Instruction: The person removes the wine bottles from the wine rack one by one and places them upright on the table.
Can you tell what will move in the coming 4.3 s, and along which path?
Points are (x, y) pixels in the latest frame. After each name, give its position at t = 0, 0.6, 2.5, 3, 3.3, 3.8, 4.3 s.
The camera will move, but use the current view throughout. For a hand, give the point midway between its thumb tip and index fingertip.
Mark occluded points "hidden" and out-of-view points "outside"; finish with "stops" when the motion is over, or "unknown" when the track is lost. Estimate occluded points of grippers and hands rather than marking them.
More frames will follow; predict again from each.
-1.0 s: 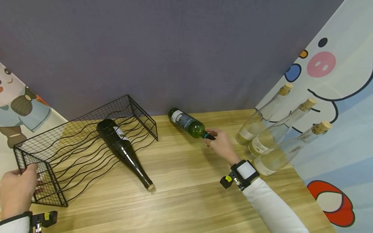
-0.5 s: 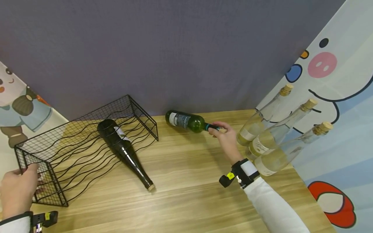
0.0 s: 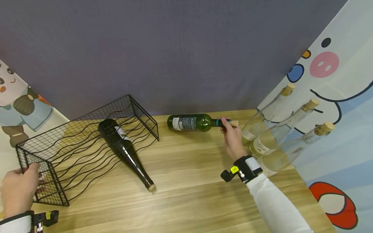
green wine bottle with dark label: (192, 123) (196, 123) (192, 132) (194, 140) (193, 147) (193, 157) (191, 158)
right hand: (225, 118) (225, 117) (193, 123) (193, 129) (191, 133) (189, 137) (186, 145)

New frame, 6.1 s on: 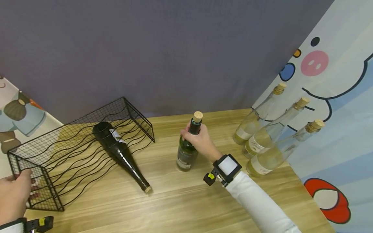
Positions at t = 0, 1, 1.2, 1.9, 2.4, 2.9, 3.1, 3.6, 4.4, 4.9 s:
green wine bottle with dark label: (188, 148) (199, 137) (202, 135) (209, 133) (218, 130) (227, 129) (231, 128) (235, 128) (240, 129) (241, 130)
right hand: (184, 133) (199, 119) (202, 118) (210, 115) (222, 111) (232, 110) (236, 110) (242, 109) (249, 110) (251, 111)

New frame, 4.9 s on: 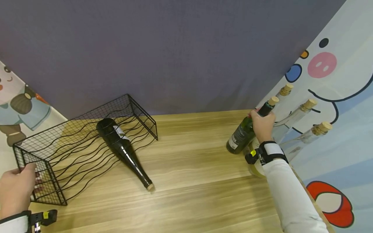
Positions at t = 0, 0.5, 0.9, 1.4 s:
right hand: (256, 112) (254, 110) (261, 101) (272, 83)

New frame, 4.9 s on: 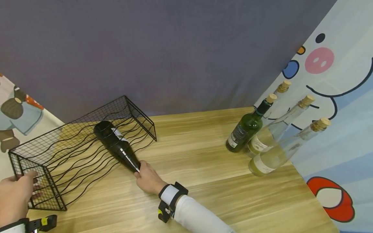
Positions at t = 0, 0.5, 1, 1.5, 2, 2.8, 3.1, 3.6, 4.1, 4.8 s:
dark tapered wine bottle: (121, 151) (121, 149) (123, 150) (124, 153) (127, 155) (130, 152) (131, 153) (135, 155) (141, 156) (151, 157)
right hand: (137, 169) (136, 169) (138, 173) (141, 174) (144, 178) (153, 173) (156, 171) (163, 170) (171, 169) (180, 166)

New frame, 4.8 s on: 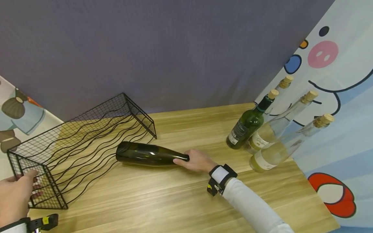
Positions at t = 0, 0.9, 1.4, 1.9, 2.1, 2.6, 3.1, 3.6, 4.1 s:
dark tapered wine bottle: (151, 155) (163, 154) (169, 154) (173, 150) (174, 147) (174, 138) (170, 131) (171, 123) (172, 118)
right hand: (181, 164) (193, 158) (200, 157) (204, 154) (207, 153) (210, 148) (204, 142) (205, 139) (206, 137)

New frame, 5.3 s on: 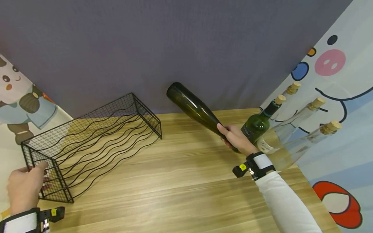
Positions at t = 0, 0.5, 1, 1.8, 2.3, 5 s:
dark tapered wine bottle: (197, 111) (200, 113) (200, 119) (200, 123) (200, 125) (199, 120)
right hand: (221, 132) (223, 135) (220, 141) (220, 144) (219, 144) (210, 122)

